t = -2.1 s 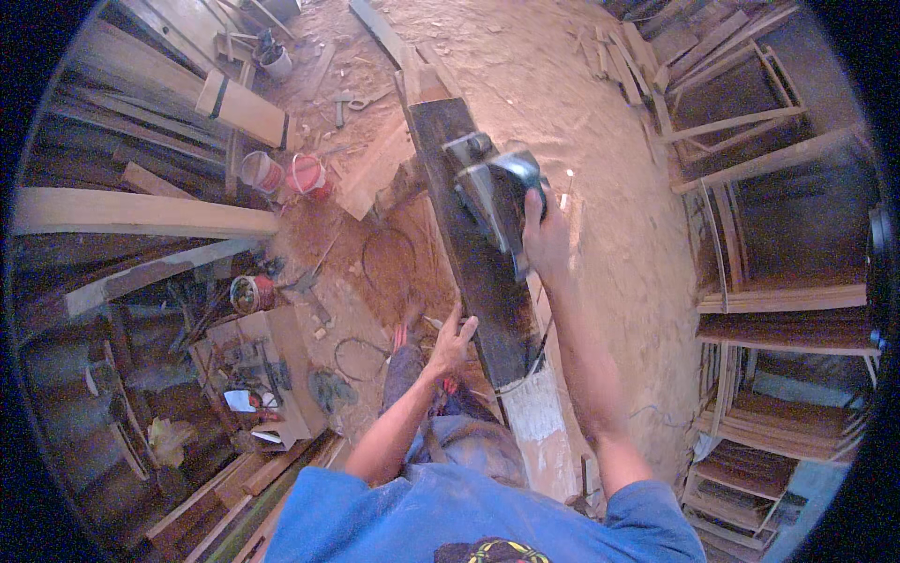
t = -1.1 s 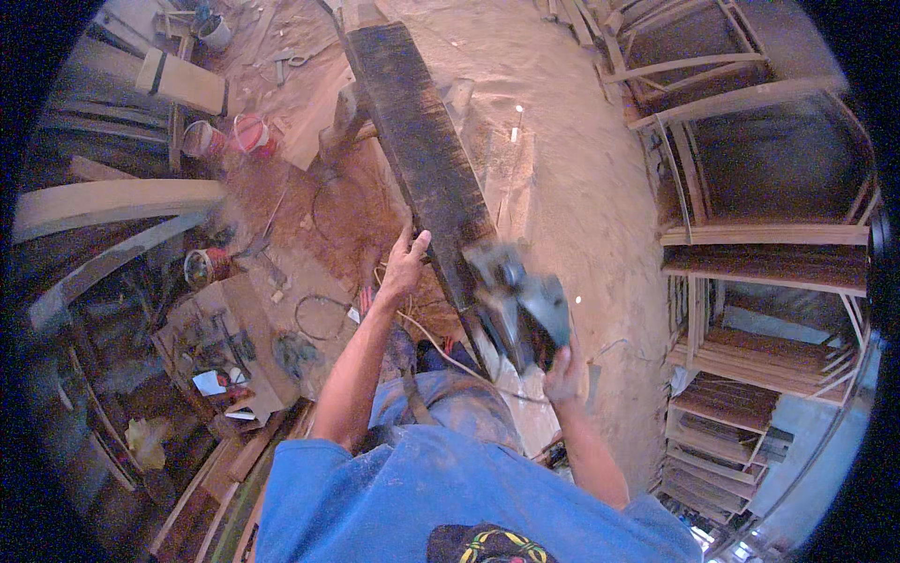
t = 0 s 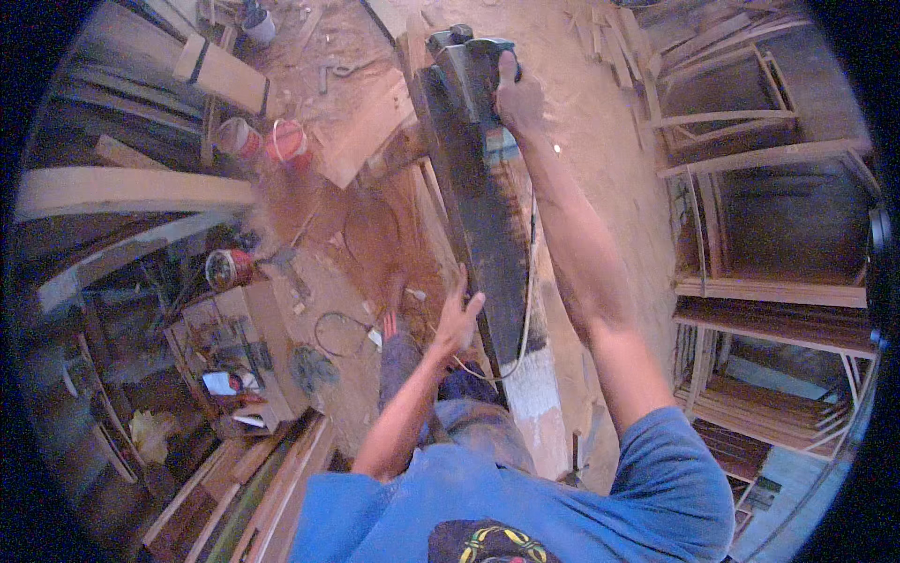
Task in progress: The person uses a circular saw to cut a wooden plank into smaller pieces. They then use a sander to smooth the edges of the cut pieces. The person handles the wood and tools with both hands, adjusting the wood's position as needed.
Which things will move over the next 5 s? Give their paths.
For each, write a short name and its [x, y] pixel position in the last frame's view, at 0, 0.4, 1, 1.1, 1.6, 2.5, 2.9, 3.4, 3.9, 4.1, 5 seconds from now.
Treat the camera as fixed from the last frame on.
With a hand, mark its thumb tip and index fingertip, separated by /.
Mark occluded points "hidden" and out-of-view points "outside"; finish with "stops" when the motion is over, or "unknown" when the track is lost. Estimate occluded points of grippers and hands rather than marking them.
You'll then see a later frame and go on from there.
electric hand planer: [471, 76] [526, 335] [521, 348] [515, 313] [470, 168] [473, 215] [524, 400] [491, 213] [539, 395] [529, 334] [553, 391]
white power cord: [503, 374] [503, 374] [503, 374] [503, 374] [503, 374] [415, 365] [455, 432] [446, 372] [454, 431] [454, 420] [510, 432]
left hand: [479, 296]/[461, 268] [470, 308]/[461, 289] [507, 315]/[498, 294] [492, 278]/[489, 262] [477, 288]/[466, 272] [375, 358]/[368, 356] [421, 402]/[409, 390] [391, 379]/[385, 368] [412, 398]/[413, 387] [406, 391]/[401, 384] [474, 353]/[465, 339]
right hand: [502, 57]/[504, 67] [562, 366]/[553, 353] [543, 374]/[542, 356] [541, 339]/[539, 323] [504, 157]/[502, 160] [521, 226]/[518, 216] [550, 441]/[548, 418] [524, 217]/[528, 198] [565, 430]/[563, 409] [555, 358]/[557, 339] [575, 430]/[581, 405]

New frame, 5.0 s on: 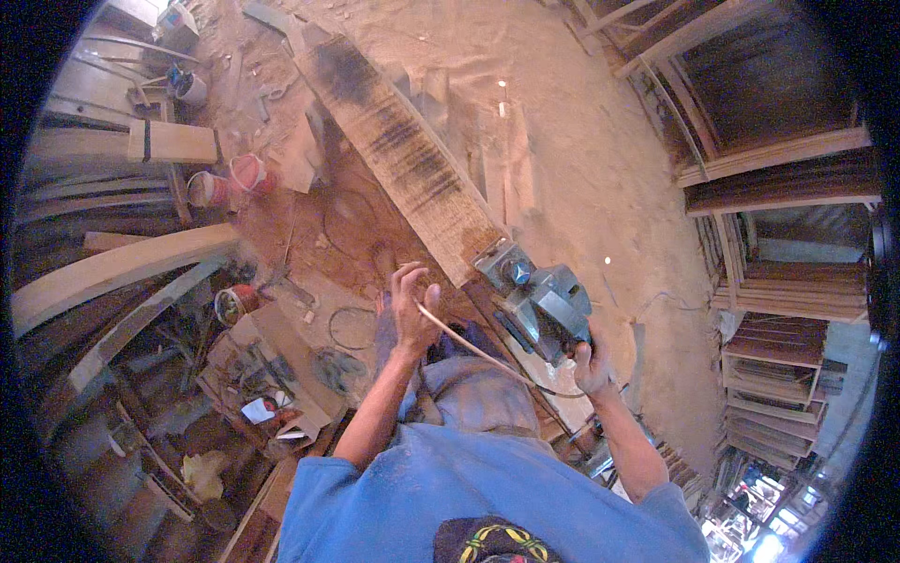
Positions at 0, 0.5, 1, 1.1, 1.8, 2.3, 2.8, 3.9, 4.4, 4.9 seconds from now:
electric hand planer: [540, 305] [484, 219] [376, 95] [366, 78] [412, 136] [359, 85] [385, 131] [345, 101] [511, 326] [402, 164]
thick wooden plank: [402, 158] [388, 146] [374, 143] [383, 140] [405, 148] stops
white power cord: [478, 352] [457, 290] [435, 242] [437, 234] [404, 296] [414, 272] [408, 299] [402, 289] [451, 397] [419, 342]
left hand: [431, 281]/[421, 271] [407, 229]/[408, 225] [426, 231]/[413, 224] [428, 233]/[414, 225] [352, 276]/[359, 271] [366, 284]/[376, 290] [350, 279]/[364, 280] [347, 324]/[349, 310] [383, 371]/[393, 357] [358, 365]/[365, 349]
right hand: [577, 343]/[580, 314] [528, 235]/[532, 212] [416, 73]/[425, 68] [396, 53]/[406, 52] [451, 135]/[454, 125] [387, 56]/[396, 54] [425, 116]/[425, 117] [367, 64]/[377, 71] [550, 355]/[544, 337] [440, 150]/[444, 138]

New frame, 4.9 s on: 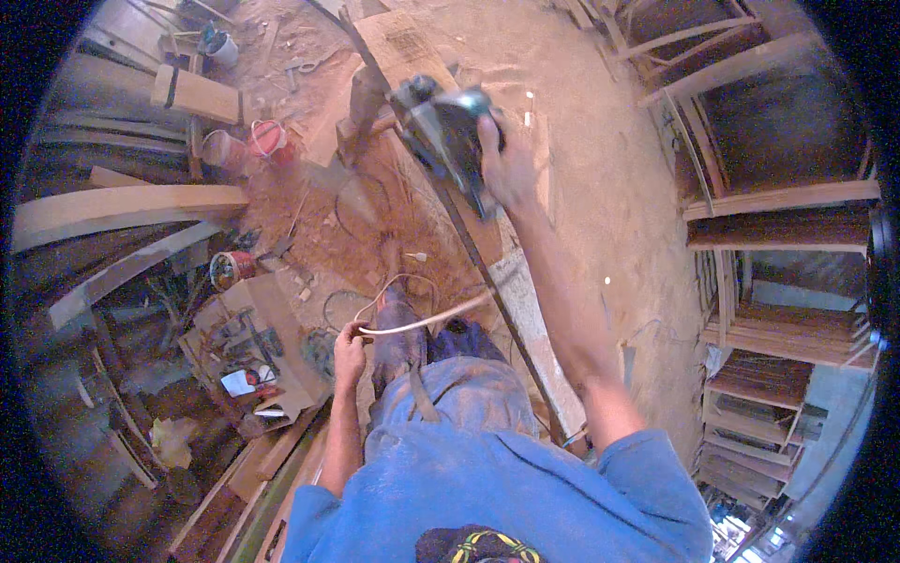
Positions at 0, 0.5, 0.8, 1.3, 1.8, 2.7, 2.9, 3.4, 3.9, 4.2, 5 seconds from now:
electric hand planer: [447, 134] [542, 289] [509, 225] [432, 61] [558, 292] [451, 85] [414, 34] [438, 84] [422, 66] [395, 20] [378, 24]
white power cord: [425, 322] [445, 364] [436, 344] [417, 264] [478, 343] [460, 257] [452, 224] [429, 266] [432, 261] [412, 214] [417, 218]
left hand: [358, 340]/[366, 324] [379, 331]/[392, 320] [368, 324]/[380, 311] [343, 293]/[343, 306] [428, 265]/[417, 272] [412, 196]/[423, 194] [410, 199]/[426, 195] [370, 222]/[388, 217] [366, 230]/[378, 240] [349, 207]/[373, 214] [363, 215]/[363, 224]
right hand: [488, 125]/[489, 118] [581, 317]/[571, 302] [549, 245]/[550, 233] [453, 38]/[457, 39] [592, 332]/[591, 309] [485, 74]/[491, 75] [441, 13]/[451, 20] [477, 80]/[477, 83] [458, 54]/[463, 58] [422, 0]/[427, 15] [406, 2]/[417, 11]

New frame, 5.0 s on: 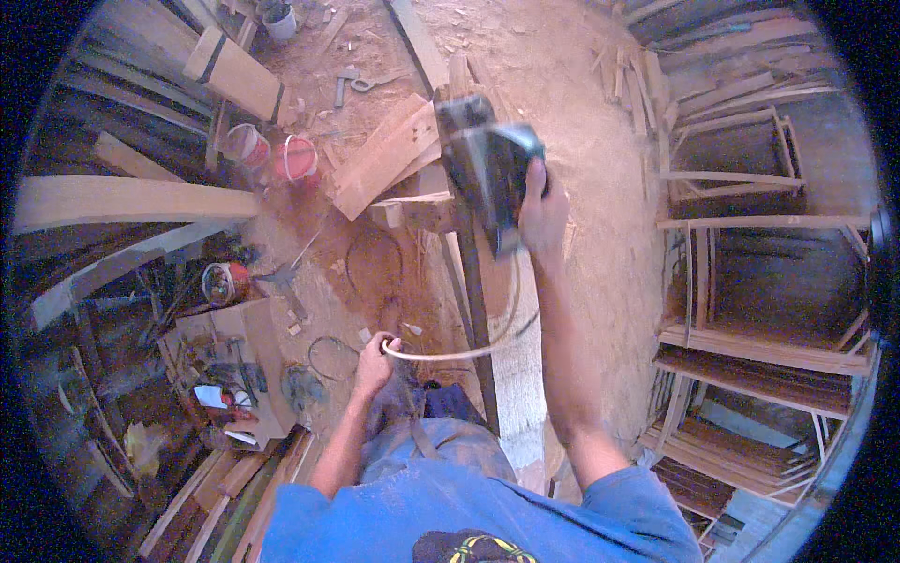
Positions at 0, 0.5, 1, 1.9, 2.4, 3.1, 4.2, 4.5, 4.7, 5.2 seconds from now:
electric hand planer: [489, 166] [520, 284] [549, 472] [531, 446] [530, 445] [531, 450] [532, 443] stops
thick wooden plank: [489, 232] [489, 232] [489, 232] [490, 247] [488, 220] [489, 218] [495, 218] [478, 240] [450, 247] [460, 242]
white power cord: [447, 356] [437, 404] [474, 458] hidden hidden hidden hidden hidden hidden hidden
left hand: [398, 339]/[392, 340] [368, 366]/[377, 356] [438, 381]/[434, 371] [521, 450]/[534, 423] [568, 463]/[578, 404] [571, 465]/[582, 399] [557, 455]/[576, 399] [524, 425]/[530, 393] [491, 423]/[455, 389] [477, 416]/[433, 378]
right hand: [536, 167]/[534, 165] [562, 302]/[546, 298] [570, 483]/[557, 485] [542, 455]/[542, 447] [542, 451]/[538, 444] [549, 457]/[542, 448] [548, 452]/[545, 442] [546, 445]/[543, 438] [549, 451]/[545, 442] [546, 451]/[538, 444]

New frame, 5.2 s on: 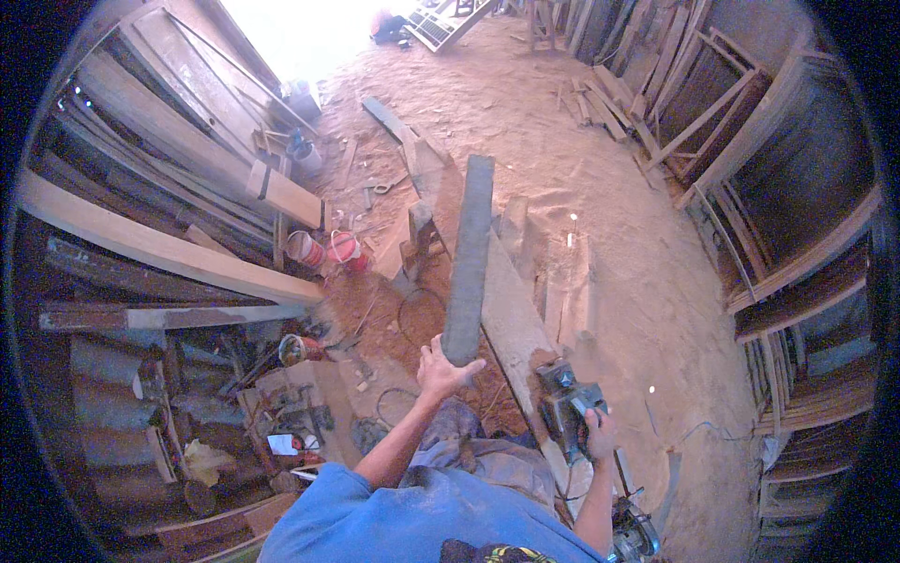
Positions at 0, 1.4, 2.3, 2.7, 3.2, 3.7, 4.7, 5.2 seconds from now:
electric hand planer: [570, 405] [565, 410] [574, 405] [573, 409] [575, 408] [574, 409] [574, 410] [556, 378]
thick wooden plank: [468, 260] [480, 240] [464, 230] [461, 235] [461, 244] [453, 269] [470, 231] [473, 245]
left hand: [481, 363]/[436, 334] [451, 216]/[496, 231] [415, 266]/[476, 228] [418, 262]/[477, 224] [414, 270]/[472, 250] [495, 367]/[444, 336] [534, 296]/[473, 280] [471, 277]/[484, 283]
right hand: [586, 412]/[583, 414] [577, 412]/[579, 412] [593, 408]/[595, 407] [600, 406]/[587, 403] [596, 408]/[587, 408] [598, 414]/[589, 419] [599, 419]/[594, 427] [563, 406]/[577, 392]

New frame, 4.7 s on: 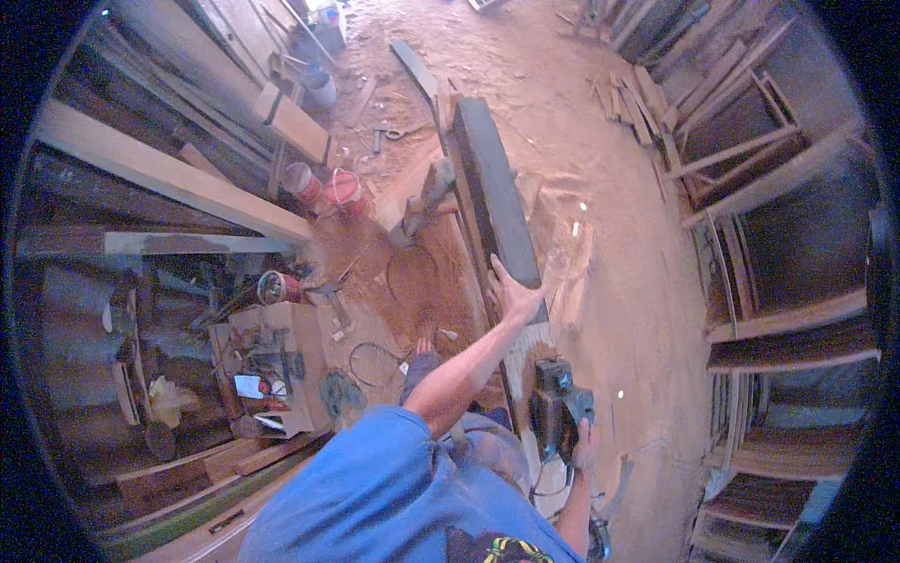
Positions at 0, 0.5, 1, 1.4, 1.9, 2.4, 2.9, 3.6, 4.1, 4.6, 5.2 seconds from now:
electric hand planer: [560, 407] [559, 378] [550, 320] [538, 267] [510, 164] [483, 99] [545, 308] [528, 237] [477, 88] [531, 259] [544, 291]
white power cord: [551, 493] [551, 493] [551, 493] [551, 493] [551, 493] [556, 364] [456, 369] [466, 374] [471, 271] [450, 384] [458, 399]
left hand: [546, 287]/[487, 256] [487, 253]/[495, 261] [534, 273]/[527, 255] [533, 233]/[523, 212] [485, 198]/[485, 185] [546, 346]/[546, 353] [418, 313]/[404, 314] [413, 319]/[410, 324] [415, 296]/[408, 299] [392, 337]/[398, 329] [391, 348]/[399, 338]
right hand: [583, 421]/[575, 427] [562, 408]/[574, 395] [577, 329]/[570, 318] [564, 287]/[568, 280] [537, 160]/[541, 168] [503, 81]/[510, 91] [578, 334]/[576, 330] [566, 240]/[570, 237] [496, 66]/[505, 81] [571, 268]/[565, 265] [580, 306]/[581, 301]

